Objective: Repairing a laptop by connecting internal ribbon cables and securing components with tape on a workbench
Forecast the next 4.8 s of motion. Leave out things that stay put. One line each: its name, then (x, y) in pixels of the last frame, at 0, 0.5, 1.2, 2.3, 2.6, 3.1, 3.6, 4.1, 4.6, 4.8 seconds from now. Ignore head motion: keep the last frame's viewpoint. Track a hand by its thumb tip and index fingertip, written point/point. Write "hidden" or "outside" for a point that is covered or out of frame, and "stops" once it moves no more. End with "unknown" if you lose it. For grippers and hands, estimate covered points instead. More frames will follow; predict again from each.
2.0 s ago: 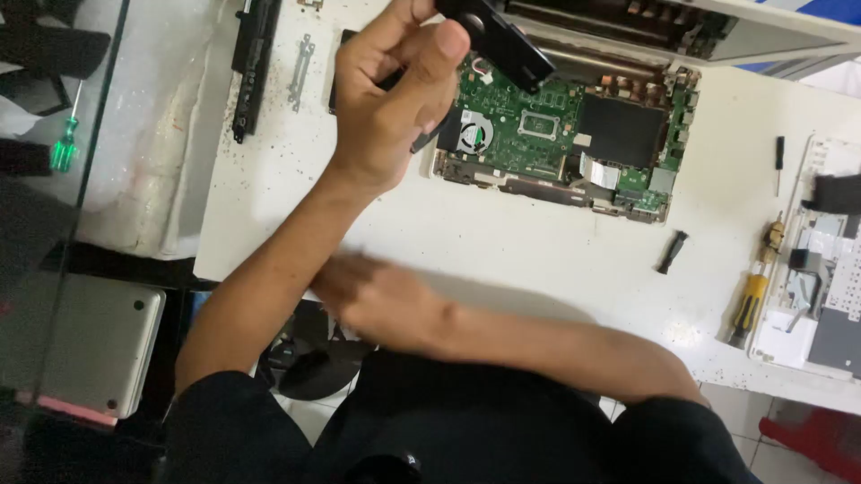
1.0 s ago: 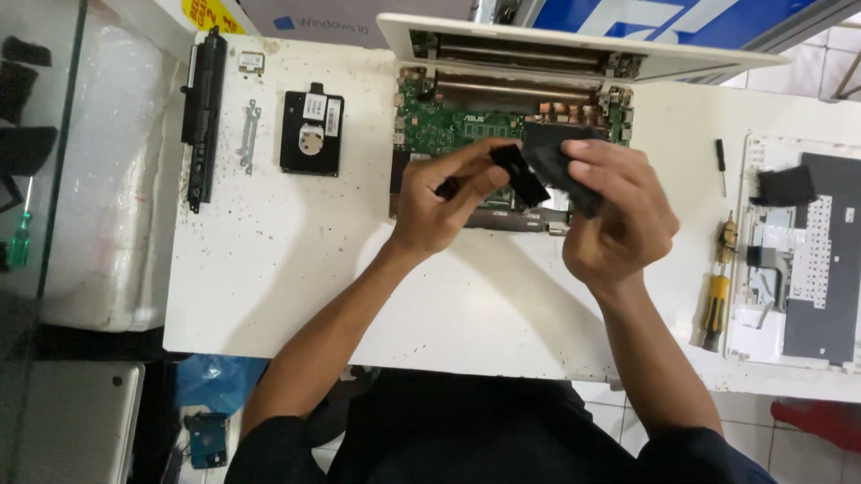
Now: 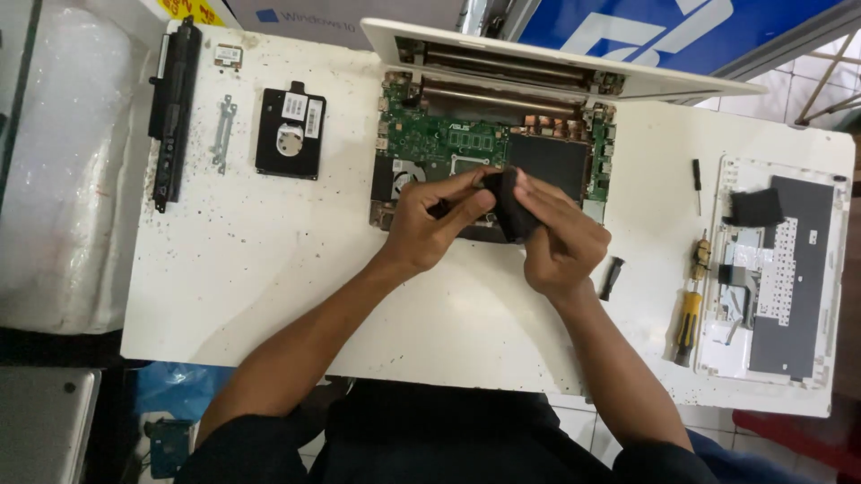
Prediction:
black plastic laptop speaker assembly: (490, 192) (483, 187) (480, 189) (495, 196) (504, 206) (492, 204) (484, 190) (494, 207) (502, 215) (500, 221)
black wiping pad: (513, 206) (526, 218) (510, 213) (525, 209) (543, 185) (518, 206) (536, 219) (520, 234) (553, 207) (551, 196)
left hand: (494, 196)/(500, 166) (474, 185)/(483, 158) (472, 185)/(476, 153) (483, 196)/(491, 164) (493, 204)/(500, 171) (483, 200)/(486, 170) (468, 186)/(473, 156) (502, 224)/(507, 184) (510, 224)/(510, 190) (508, 222)/(510, 194)
right hand: (534, 208)/(515, 195) (536, 216)/(514, 222) (519, 215)/(503, 214) (531, 216)/(514, 202) (550, 198)/(537, 175) (523, 216)/(512, 194) (547, 223)/(517, 220) (518, 224)/(505, 222) (555, 207)/(552, 204) (555, 194)/(529, 200)

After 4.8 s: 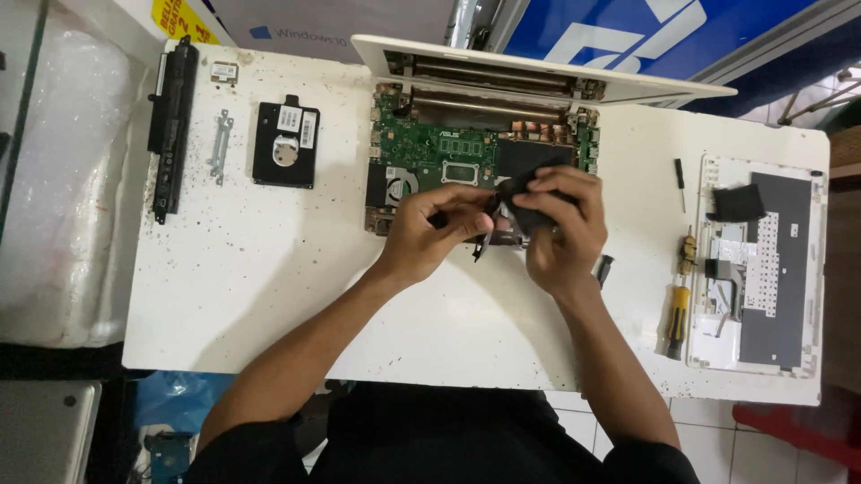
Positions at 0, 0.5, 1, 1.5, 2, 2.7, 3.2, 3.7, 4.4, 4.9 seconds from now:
black plastic laptop speaker assembly: (488, 222) (484, 229) (488, 223) (484, 233) (488, 238) (490, 231) (490, 225) (476, 223) (476, 205) (467, 215)
black wiping pad: (535, 196) (522, 221) (540, 206) (525, 214) (532, 209) (547, 207) (543, 219) (531, 221) (533, 228) (519, 230)
left hand: (496, 223)/(497, 196) (498, 223)/(500, 199) (505, 228)/(506, 204) (497, 227)/(498, 201) (492, 225)/(498, 205) (504, 249)/(503, 210) (495, 243)/(495, 206) (500, 240)/(498, 205) (492, 220)/(482, 174) (469, 214)/(465, 200)
right hand: (539, 194)/(515, 201) (506, 221)/(502, 213) (530, 202)/(520, 202) (501, 230)/(508, 216) (499, 227)/(505, 206) (532, 205)/(522, 198) (522, 227)/(509, 218) (507, 220)/(503, 220) (511, 242)/(510, 224) (504, 246)/(491, 229)

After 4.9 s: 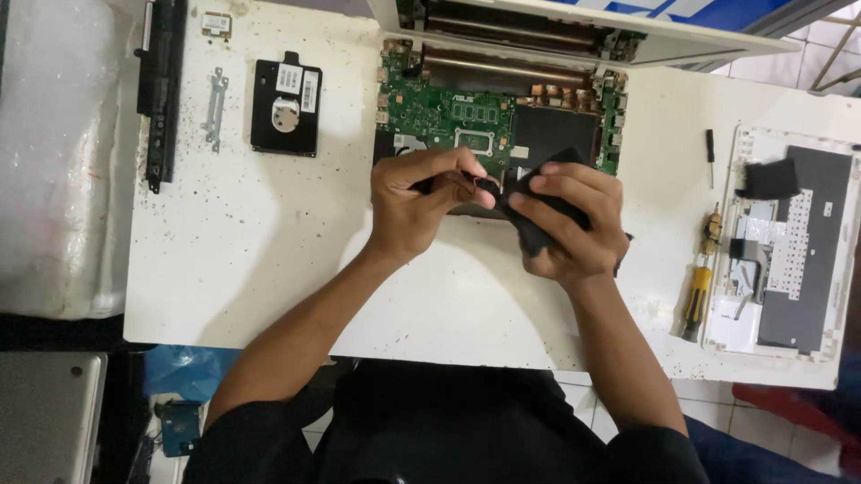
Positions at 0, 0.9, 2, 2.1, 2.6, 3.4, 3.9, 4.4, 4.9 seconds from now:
black plastic laptop speaker assembly: (487, 188) (491, 196) (496, 179) (492, 177) (475, 192) (485, 185) (480, 172) (472, 180) (504, 173)
black wiping pad: (545, 206) (552, 195) (574, 164) (570, 175) (538, 185) (539, 138) (557, 165) (533, 180) (582, 164)
left hand: (489, 187)/(485, 172) (486, 196)/(466, 212) (498, 218)/(485, 154) (500, 195)/(493, 132) (495, 205)/(490, 165) (487, 195)/(482, 155) (478, 177)/(475, 146) (490, 185)/(479, 153) (503, 181)/(501, 152)
right hand: (528, 223)/(513, 204) (524, 199)/(528, 183) (543, 180)/(551, 161) (535, 186)/(551, 166) (542, 190)/(502, 184) (527, 126)/(497, 141) (550, 204)/(525, 174) (534, 208)/(496, 191) (559, 174)/(547, 158)

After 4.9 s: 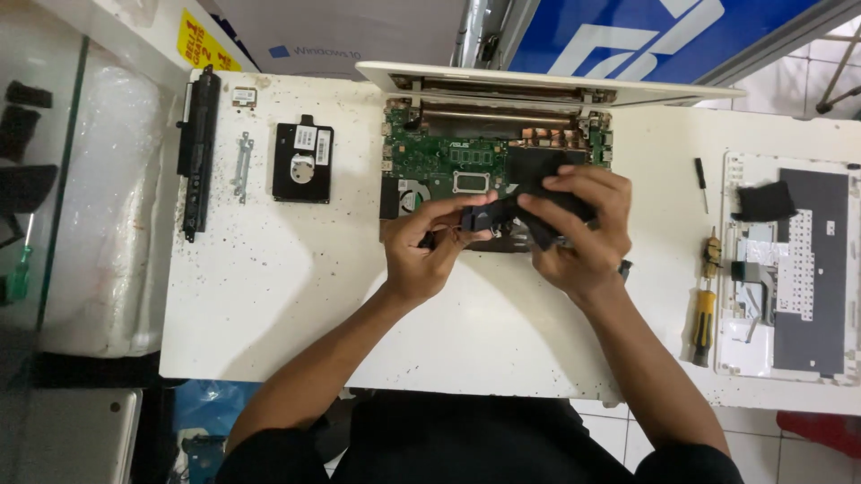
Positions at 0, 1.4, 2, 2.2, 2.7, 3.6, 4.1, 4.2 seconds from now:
black plastic laptop speaker assembly: (487, 215) (490, 215) (455, 215) (446, 203) (453, 189) (469, 207) (476, 206) (475, 229)
black wiping pad: (553, 206) (543, 233) (492, 227) (531, 221) (544, 218) (519, 232) (511, 239) (513, 228)
left hand: (486, 222)/(482, 198) (486, 222)/(480, 188) (464, 216)/(462, 192) (438, 203)/(428, 170) (434, 185)/(433, 153) (478, 221)/(463, 164) (471, 216)/(490, 173) (480, 233)/(490, 195)
right hand: (532, 215)/(523, 201) (533, 231)/(521, 231) (488, 220)/(475, 211) (519, 221)/(509, 220) (534, 226)/(529, 211) (499, 224)/(498, 221) (494, 217)/(489, 222) (508, 197)/(489, 205)

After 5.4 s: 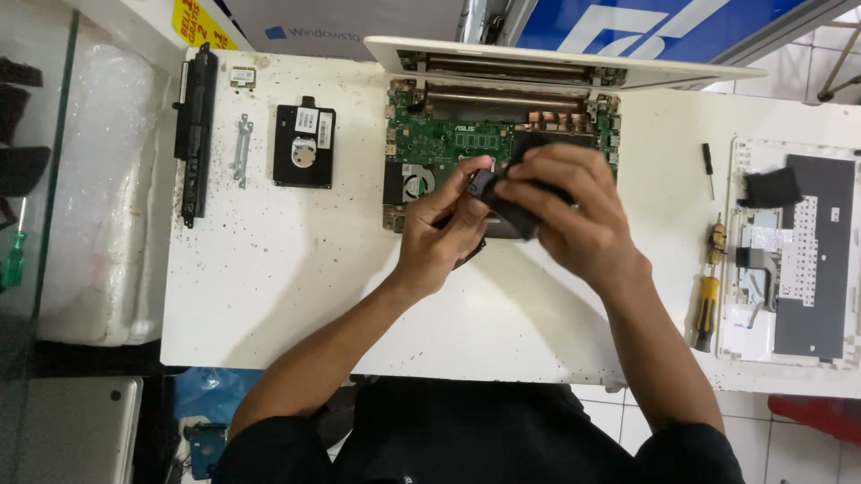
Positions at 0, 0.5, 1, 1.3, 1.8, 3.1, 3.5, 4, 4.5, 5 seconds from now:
black plastic laptop speaker assembly: (482, 187) (482, 182) (490, 183) (499, 181) (488, 187) (498, 185) (508, 201) (495, 199) (510, 224) (515, 217)
black wiping pad: (525, 199) (534, 196) (544, 194) (567, 197) (533, 213) (561, 198) (576, 207) (561, 214) (554, 196) (554, 190)
left hand: (479, 208)/(484, 166) (480, 198)/(486, 157) (478, 192)/(485, 155) (484, 187)/(496, 153) (472, 191)/(483, 163) (483, 190)/(489, 162) (492, 206)/(496, 178) (484, 202)/(488, 167) (504, 228)/(509, 188) (512, 233)/(514, 193)
right hand: (512, 187)/(496, 192) (521, 190)/(509, 189) (541, 223)/(518, 193) (555, 225)/(541, 202) (527, 247)/(512, 215) (545, 208)/(538, 197) (576, 199)/(560, 190) (541, 202)/(547, 200) (536, 204)/(533, 196) (545, 212)/(538, 191)

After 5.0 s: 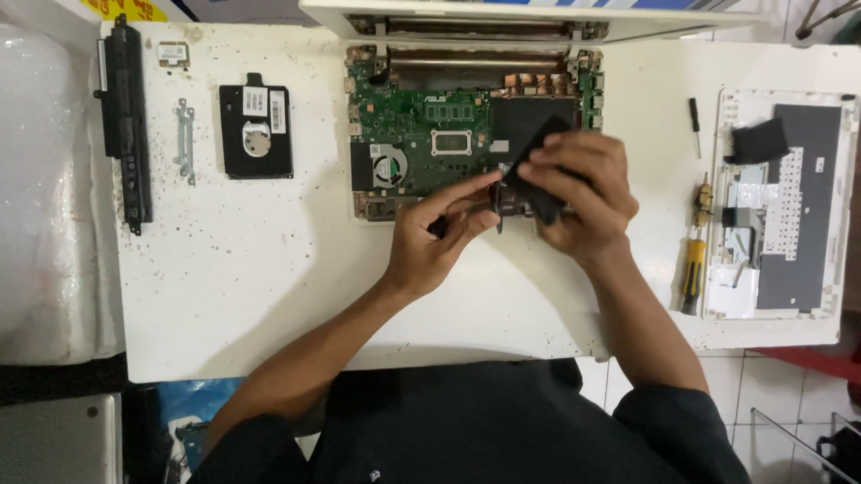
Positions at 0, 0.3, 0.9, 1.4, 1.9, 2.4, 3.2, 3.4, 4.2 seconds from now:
black plastic laptop speaker assembly: (498, 202) (483, 196) (491, 213) (488, 206) (475, 206) (482, 217) (464, 197) (452, 188) (439, 186)
black wiping pad: (538, 171) (525, 194) (536, 191) (539, 190) (539, 193) (537, 182) (511, 197) (501, 211) (521, 203)
left hand: (495, 219)/(495, 174) (482, 214)/(476, 173) (496, 229)/(488, 195) (487, 220)/(478, 190) (473, 216)/(469, 185) (485, 223)/(485, 183) (460, 209)/(464, 168) (444, 196)/(448, 156) (414, 182)/(432, 149)
right hand: (530, 197)/(521, 172) (517, 236)/(504, 201) (514, 203)/(507, 196) (516, 206)/(512, 200) (515, 208)/(511, 198) (512, 193)/(503, 188) (505, 224)/(492, 201) (492, 226)/(480, 212) (505, 206)/(496, 200)

